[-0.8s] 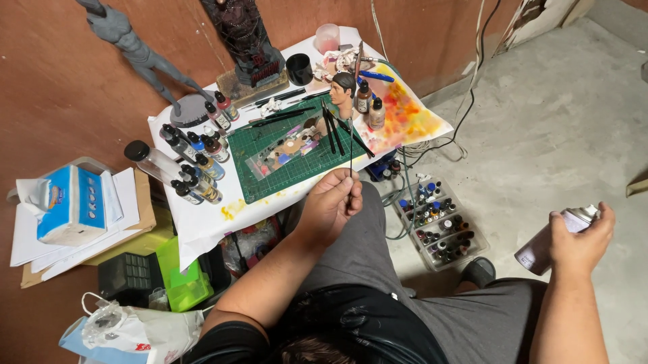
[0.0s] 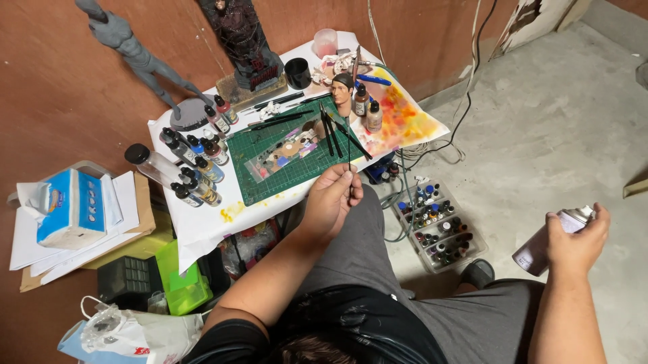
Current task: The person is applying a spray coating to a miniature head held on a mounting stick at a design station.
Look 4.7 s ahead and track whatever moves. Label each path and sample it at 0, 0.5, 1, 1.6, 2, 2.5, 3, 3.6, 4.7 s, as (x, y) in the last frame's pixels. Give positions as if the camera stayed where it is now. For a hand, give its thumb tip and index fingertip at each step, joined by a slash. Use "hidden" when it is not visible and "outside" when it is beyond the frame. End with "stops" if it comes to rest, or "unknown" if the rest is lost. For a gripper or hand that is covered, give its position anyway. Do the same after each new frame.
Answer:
miniature head on a mounting stick: (342, 97) (336, 104) (334, 113) (335, 115) (441, 130) (514, 165) (515, 165) (514, 163) (534, 181)
left hand: (350, 173)/(355, 171) (346, 171)/(351, 168) (343, 173)/(347, 170) (344, 174)/(348, 171) (419, 188)/(423, 185) (477, 212)/(484, 212) (479, 213)/(486, 212) (480, 212)/(486, 211) (493, 240)/(501, 239)
right hand: (553, 215)/(599, 206) (553, 215)/(598, 205) (553, 214)/(597, 205) (553, 213)/(597, 204) (542, 210)/(587, 200) (550, 216)/(595, 206) stops

